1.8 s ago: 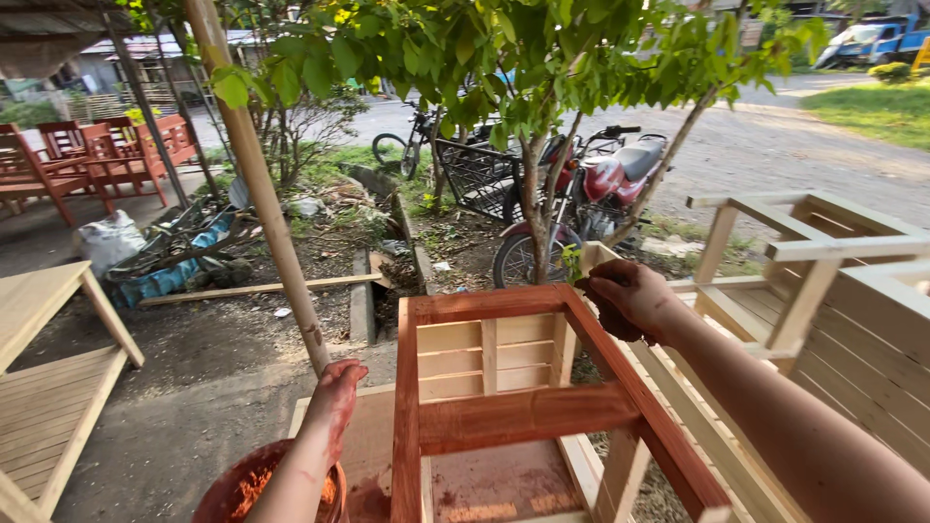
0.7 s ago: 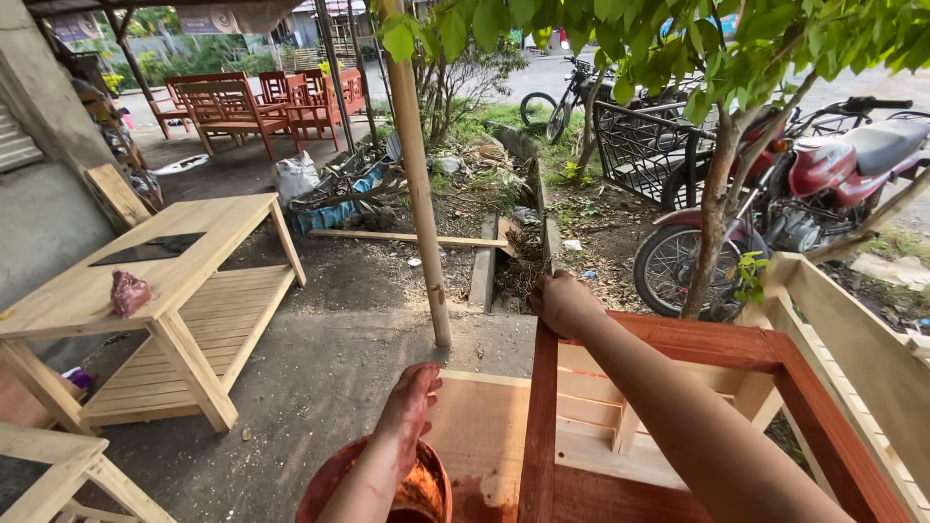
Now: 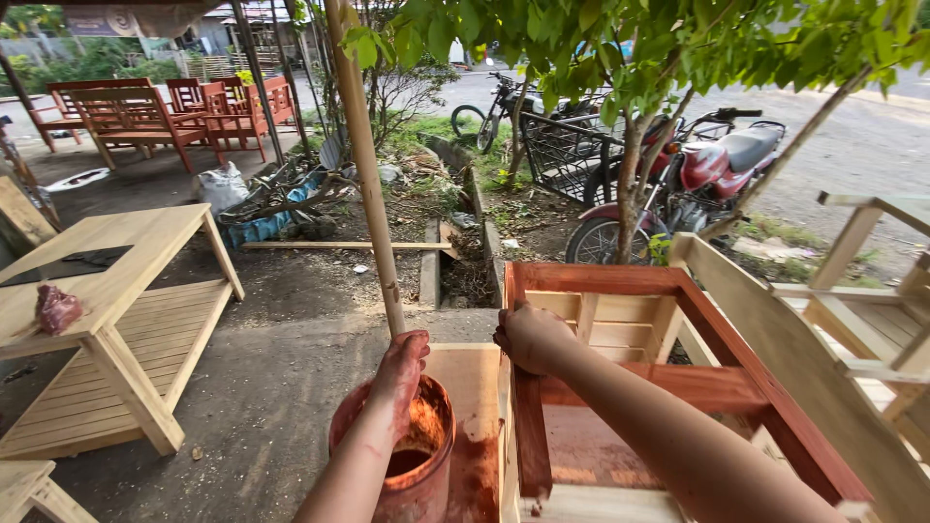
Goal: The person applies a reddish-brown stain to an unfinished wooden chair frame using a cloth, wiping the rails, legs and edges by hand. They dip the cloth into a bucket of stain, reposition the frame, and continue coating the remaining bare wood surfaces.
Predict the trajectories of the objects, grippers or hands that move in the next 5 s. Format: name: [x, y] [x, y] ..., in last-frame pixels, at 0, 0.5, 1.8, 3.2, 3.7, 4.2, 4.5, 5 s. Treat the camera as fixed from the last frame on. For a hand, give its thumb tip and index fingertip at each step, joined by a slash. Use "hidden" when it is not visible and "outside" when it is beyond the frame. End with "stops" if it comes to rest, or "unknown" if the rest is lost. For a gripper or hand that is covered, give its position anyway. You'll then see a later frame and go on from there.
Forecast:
stain-soaked cloth: [504, 336] [513, 397] [563, 339] [776, 404] [775, 461] [692, 511] [706, 396] [531, 347]
left hand: [424, 334]/[428, 333] [442, 351]/[445, 351] [469, 339]/[469, 339] [454, 354]/[466, 355] [467, 359]/[470, 361] [483, 382]/[480, 381] [472, 377]/[472, 378] [443, 382]/[449, 384]
right hand: [497, 336]/[509, 329] [499, 402]/[525, 395] [545, 317]/[546, 311] [697, 380]/[702, 362] [706, 437]/[724, 455] [670, 464]/[666, 463] [730, 388]/[678, 352] [523, 338]/[534, 315]

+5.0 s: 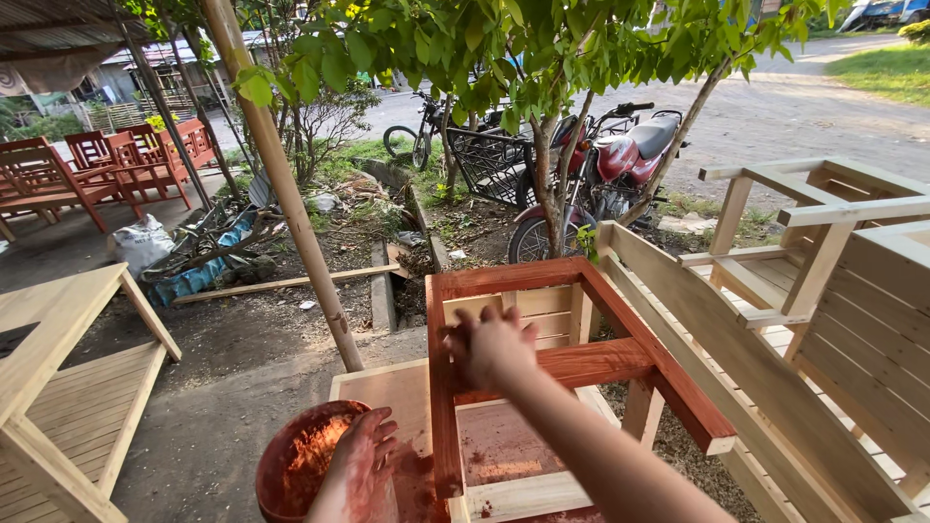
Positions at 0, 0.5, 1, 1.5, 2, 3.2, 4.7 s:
stain-soaked cloth: [458, 352] [507, 363] [631, 348] [710, 321] [654, 342] [708, 396] [616, 308]
left hand: [380, 402]/[391, 404] [379, 396]/[395, 395] [372, 399]/[388, 396] [376, 386]/[392, 387] [382, 389]/[396, 394] [389, 376]/[403, 377] [371, 375]/[386, 378]
right hand: [447, 344]/[458, 321] [500, 394]/[477, 377] [636, 374]/[603, 353] [691, 333]/[668, 325] [646, 334]/[626, 328] [700, 388]/[677, 382] [613, 308]/[596, 301]

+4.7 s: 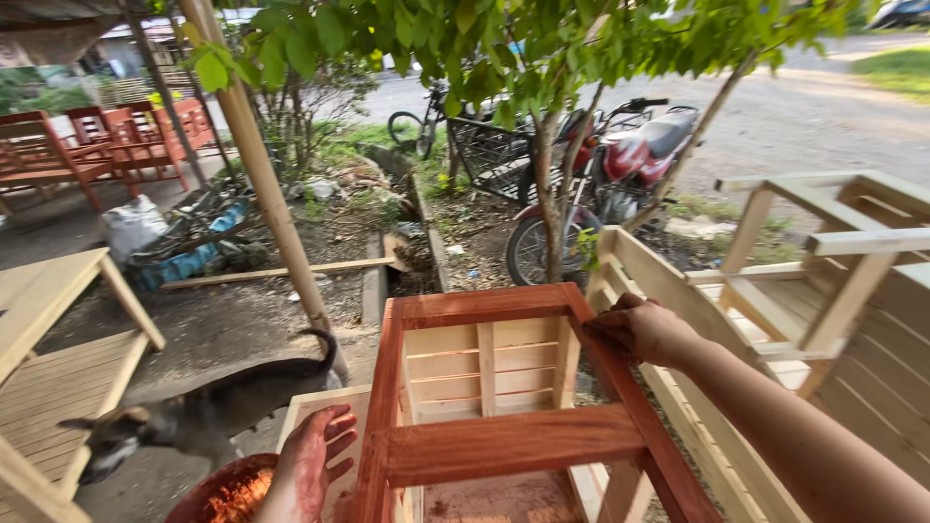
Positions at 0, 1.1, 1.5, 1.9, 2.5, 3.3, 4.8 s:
stain-soaked cloth: [612, 334] outside [560, 513] [481, 500] [560, 436] [426, 318] [422, 329]
left hand: [329, 401]/[350, 401] [396, 442]/[406, 422] [443, 484]/[418, 426] [414, 508]/[403, 430] [397, 426]/[391, 392] [374, 369]/[376, 353] [343, 382]/[351, 374]
right hand: [608, 334]/[590, 324] outside [572, 481]/[563, 467] [486, 478]/[476, 464] [561, 404]/[545, 389] [442, 334]/[417, 332] [431, 345]/[413, 340]

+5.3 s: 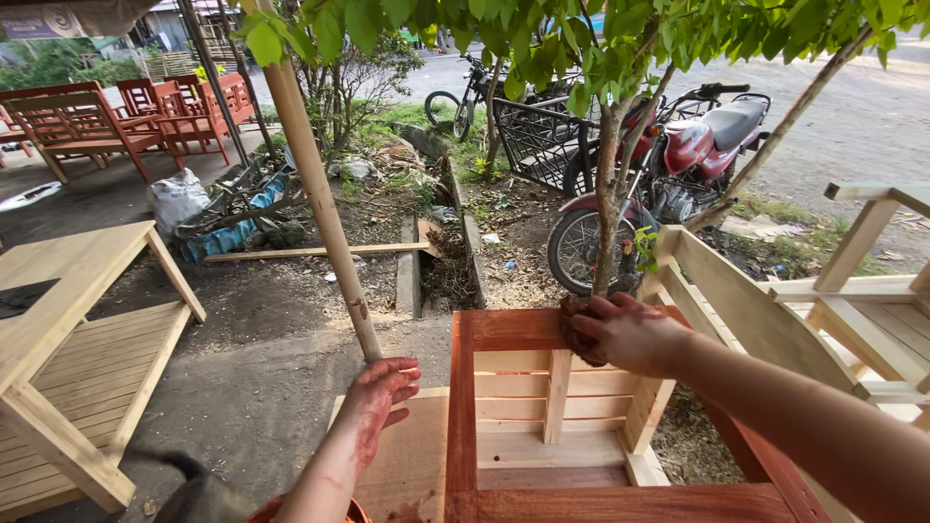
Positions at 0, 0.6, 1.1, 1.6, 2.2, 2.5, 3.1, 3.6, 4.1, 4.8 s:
stain-soaked cloth: [581, 331] [642, 325] [644, 310] [574, 294] [642, 310] [609, 310] [410, 321] [425, 302] [593, 316] [764, 374]
left hand: [408, 376]/[414, 365] [395, 378]/[401, 368] [382, 375]/[389, 365] [395, 366]/[406, 361] [403, 372]/[408, 364] [386, 377]/[395, 368] [303, 405]/[315, 395] [282, 409]/[298, 400] [346, 394]/[354, 389] [412, 412]/[419, 408]
right hand: [613, 347]/[590, 351] [668, 349]/[644, 341] [677, 325]/[659, 324] [578, 300]/[559, 297] [633, 323]/[629, 304] [592, 312]/[607, 301] [386, 335]/[392, 328] [403, 316]/[413, 303] [584, 332]/[565, 316] [739, 372]/[723, 351]

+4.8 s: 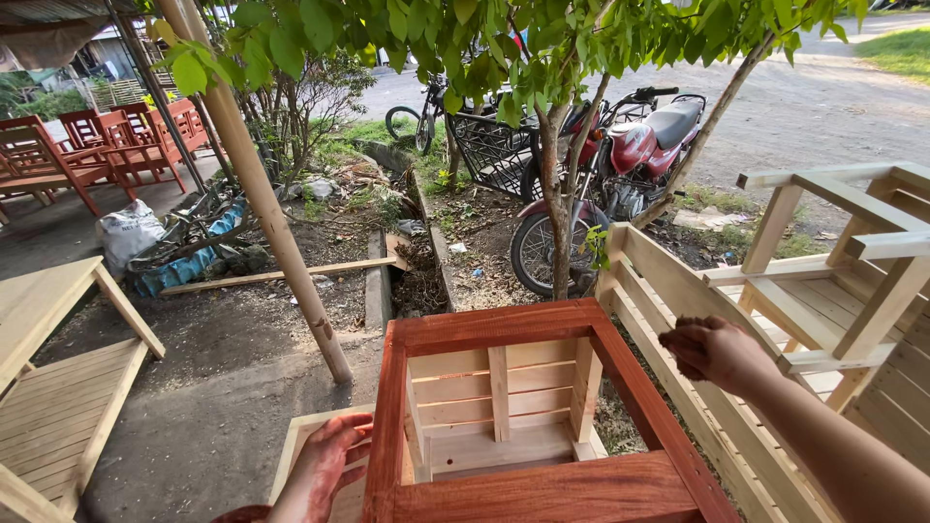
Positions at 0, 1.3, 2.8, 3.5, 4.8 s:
stain-soaked cloth: [690, 352] [438, 333] [597, 285] [473, 326] [390, 345]
left hand: [363, 421]/[373, 416] [342, 426]/[352, 419] [348, 395]/[356, 388] [337, 405]/[347, 397] [329, 414]/[339, 409]
right hand: [669, 352]/[655, 334] [420, 341]/[432, 334] [574, 291]/[581, 280] [454, 336]/[469, 319] [367, 339]/[370, 296]

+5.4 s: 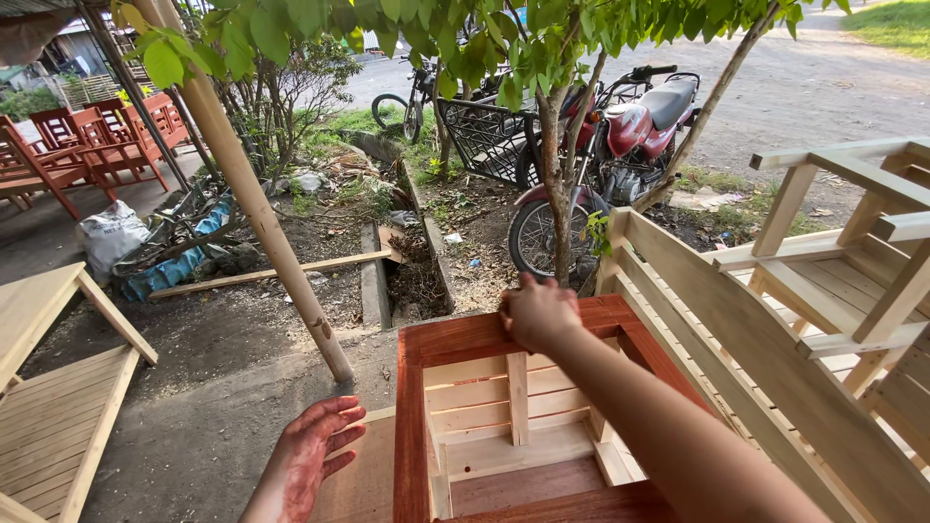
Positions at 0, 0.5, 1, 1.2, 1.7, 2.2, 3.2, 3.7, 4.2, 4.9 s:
stain-soaked cloth: [511, 314] [599, 292] [768, 371] [820, 412] [753, 460] outside [546, 511] [581, 468] [623, 501] outside
partly stained wooden chair frame: [545, 477] [545, 477] [545, 477] [545, 477] [545, 477] [572, 452] [595, 462] [547, 448] [568, 462] [576, 455]
left hand: [346, 413]/[356, 404] [360, 431]/[370, 424] [379, 443]/[401, 448] [396, 428]/[417, 427] [428, 486]/[445, 440] [455, 497]/[471, 487] [534, 470]/[499, 434] [540, 433]/[530, 383] [584, 462]/[572, 409] [609, 472]/[571, 383]
right hand: [502, 314]/[510, 307] [610, 286]/[617, 278] [727, 312]/[736, 323] [798, 339]/[768, 412] [804, 389]/[779, 372] outside/[516, 494] [516, 445]/[523, 444] [603, 403]/[583, 375] [642, 435]/[610, 408] [679, 457]/[646, 474]

